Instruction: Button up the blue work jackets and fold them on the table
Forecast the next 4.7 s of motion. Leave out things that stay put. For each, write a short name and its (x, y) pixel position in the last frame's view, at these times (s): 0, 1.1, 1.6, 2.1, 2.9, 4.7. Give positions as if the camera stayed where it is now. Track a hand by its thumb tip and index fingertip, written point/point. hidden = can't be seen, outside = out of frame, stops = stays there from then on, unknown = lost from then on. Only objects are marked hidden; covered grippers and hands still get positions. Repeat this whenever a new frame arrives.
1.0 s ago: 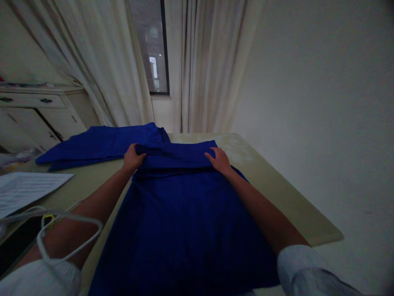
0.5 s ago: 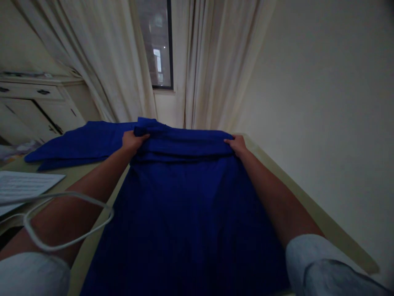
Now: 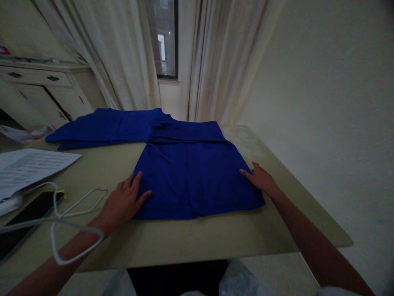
blue work jacket: (194, 171) (195, 160) (194, 171) (239, 183) (256, 146) (289, 163)
blue work jacket with yellow-green stripes: (111, 125) (111, 125) (111, 125) (111, 125) (114, 125) (174, 155)
left hand: (151, 192)/(143, 175) (120, 140)/(121, 134) (158, 160)/(154, 163) (168, 213)/(166, 223) (154, 142)/(153, 134) (68, 158)/(107, 162)
right hand: (240, 169)/(251, 162) (267, 128)/(263, 131) (218, 190)/(218, 172) (261, 168)/(255, 152) (244, 157)/(238, 149) (256, 178)/(250, 171)

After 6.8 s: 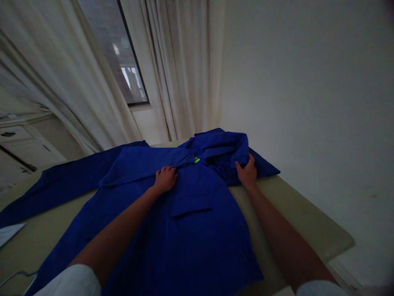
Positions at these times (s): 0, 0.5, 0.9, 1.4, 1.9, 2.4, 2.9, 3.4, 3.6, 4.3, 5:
blue work jacket with yellow-green stripes: (163, 206) (156, 207) (156, 205) (159, 207) (152, 208) (155, 221) (157, 227) (154, 223) (160, 211) stops
left hand: (177, 174)/(178, 171) (102, 148)/(95, 142) (146, 185)/(146, 178) (146, 185)/(147, 177) (137, 183)/(141, 177) (157, 237)/(157, 213) (154, 236)/(158, 219) (164, 238)/(169, 221) (166, 217)/(171, 203) (166, 219)/(168, 221) (164, 218)/(165, 221)
right hand: (237, 162)/(248, 154) (239, 161)/(252, 154) (277, 126)/(294, 120) (165, 159)/(162, 151) (160, 195)/(159, 184) outside/(170, 250) (184, 262)/(182, 230) (165, 262)/(156, 247) (169, 221)/(167, 209) (172, 221)/(169, 212) (172, 217)/(172, 209)

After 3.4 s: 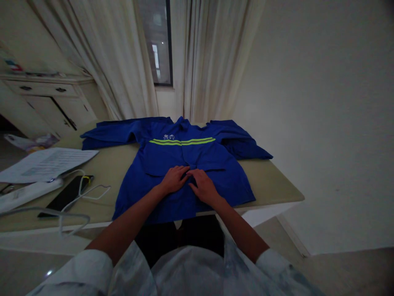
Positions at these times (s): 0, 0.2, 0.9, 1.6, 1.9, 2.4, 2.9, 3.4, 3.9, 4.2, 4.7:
left hand: (188, 175)/(191, 168) (188, 166)/(191, 160) (189, 166)/(189, 169) (189, 165)/(188, 168) (188, 164)/(187, 167) (189, 168)/(188, 168) (189, 168)/(190, 169) (186, 170)/(189, 170) (184, 178)/(185, 180) (179, 169)/(183, 172) (186, 162)/(186, 161)
right hand: (191, 182)/(187, 174) (192, 167)/(190, 161) (194, 168)/(192, 162) (193, 166)/(193, 163) (191, 166)/(192, 166) (193, 165)/(191, 167) (193, 167)/(192, 168) (192, 169)/(190, 171) (203, 168)/(200, 166) (187, 167)/(183, 162) (192, 161)/(191, 160)

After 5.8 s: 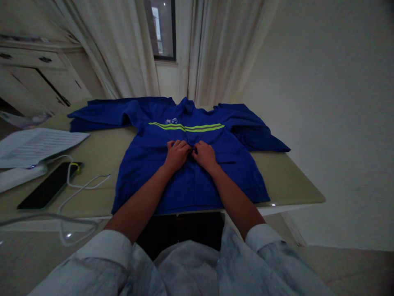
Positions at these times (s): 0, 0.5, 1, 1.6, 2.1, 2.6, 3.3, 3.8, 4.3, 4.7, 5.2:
blue work jacket with yellow-green stripes: (190, 154) (191, 154) (191, 154) (191, 155) (191, 155) (191, 154) (189, 164) stops
left hand: (189, 150)/(192, 151) (190, 152)/(190, 151) (191, 153)/(190, 152) (187, 151)/(190, 152) (188, 151)/(190, 152) (188, 152)/(191, 152) (186, 172)/(184, 159) (190, 146)/(192, 142) (190, 148)/(191, 149) stops
right hand: (193, 151)/(194, 151) (195, 151)/(194, 151) (194, 152)/(193, 152) (193, 152)/(192, 152) (193, 151)/(191, 151) (194, 150)/(193, 150) (194, 155)/(196, 151) (196, 143)/(195, 138) (194, 145)/(194, 145) stops

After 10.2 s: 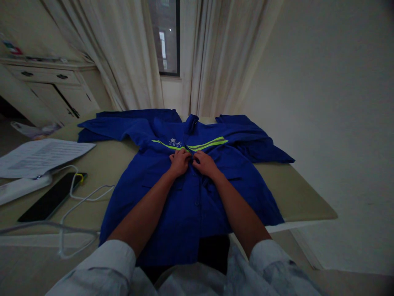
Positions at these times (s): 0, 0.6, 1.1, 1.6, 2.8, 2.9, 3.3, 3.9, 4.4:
blue work jacket with yellow-green stripes: (194, 175) (195, 177) (189, 173) (188, 166) (192, 163) stops
left hand: (188, 158)/(192, 158) (182, 155)/(183, 156) (194, 131)/(186, 124) (188, 122)/(185, 121) (196, 151)/(193, 143) (194, 146)/(192, 139) (189, 166)/(191, 165) (193, 181)/(193, 181) (200, 170)/(202, 161)
right hand: (193, 161)/(192, 162) (206, 148)/(205, 147) (184, 165)/(187, 163) (185, 156)/(191, 151) (188, 178)/(196, 171) (192, 176)/(196, 171) (205, 165)/(204, 157) (199, 165)/(198, 166) (197, 144)/(197, 143)

